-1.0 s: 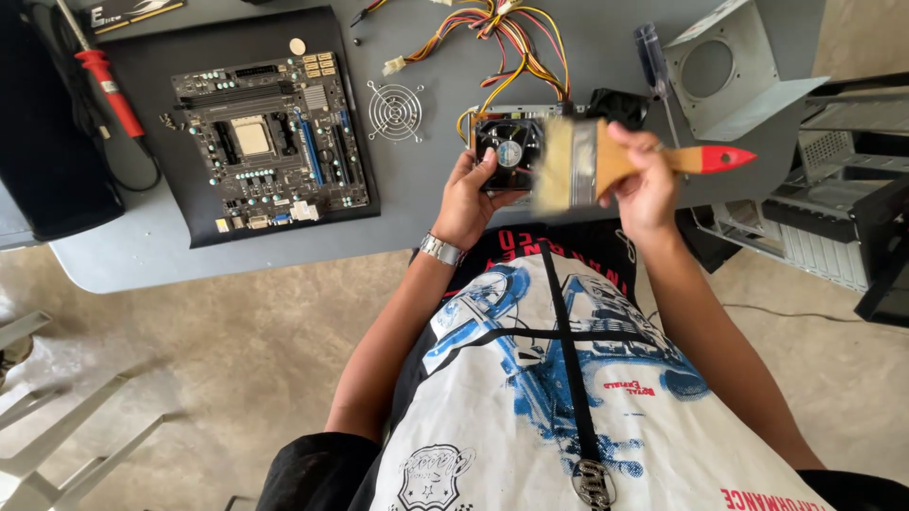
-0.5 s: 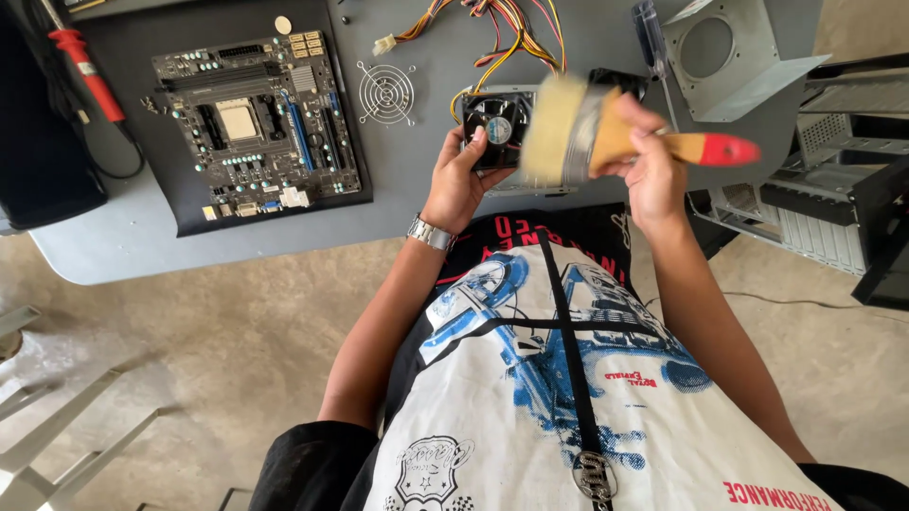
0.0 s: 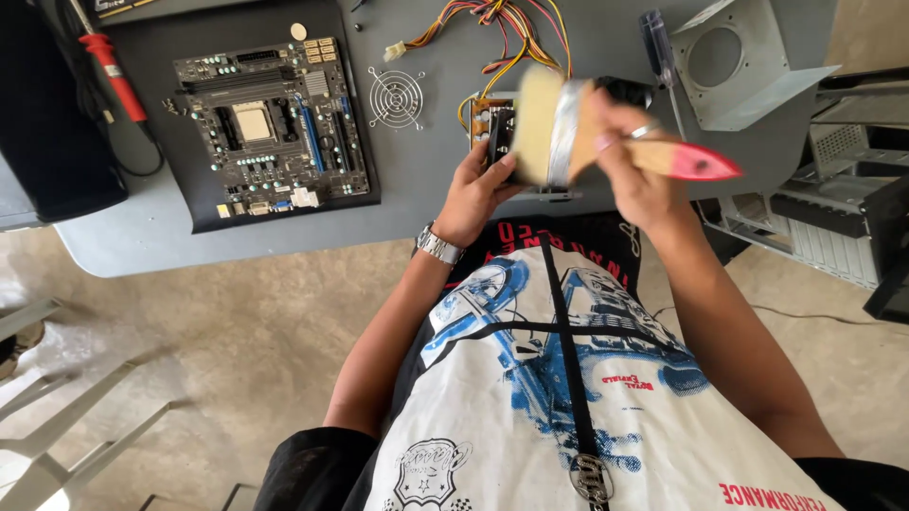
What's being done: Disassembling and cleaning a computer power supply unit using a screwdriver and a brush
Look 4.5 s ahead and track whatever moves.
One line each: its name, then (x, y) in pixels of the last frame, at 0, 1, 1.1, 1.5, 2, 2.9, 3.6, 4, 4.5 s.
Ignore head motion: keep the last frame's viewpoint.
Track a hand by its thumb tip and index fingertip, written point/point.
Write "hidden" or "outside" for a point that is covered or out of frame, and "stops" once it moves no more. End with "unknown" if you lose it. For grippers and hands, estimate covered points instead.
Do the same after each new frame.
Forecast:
wooden paintbrush with red tip: (611, 139) (623, 163) (625, 168) (626, 145) (600, 154) (586, 185) (597, 179) (571, 210) (634, 178)
black square cooling fan: (500, 145) (552, 159) (554, 160) (539, 165) (518, 175) (521, 176) (514, 184) (527, 182) (527, 171)
left hand: (511, 155)/(510, 139) (548, 196)/(534, 126) (541, 183)/(508, 121) (538, 180)/(527, 162) (526, 189)/(514, 165) (524, 182)/(510, 152) (521, 184)/(516, 160) (492, 152)/(519, 163) (494, 148)/(515, 158)
right hand: (590, 144)/(581, 127) (579, 161)/(603, 175) (581, 161)/(604, 175) (612, 124)/(604, 134) (582, 132)/(587, 147) (566, 179)/(582, 188) (573, 173)/(575, 177) (546, 210)/(573, 220) (605, 166)/(613, 176)

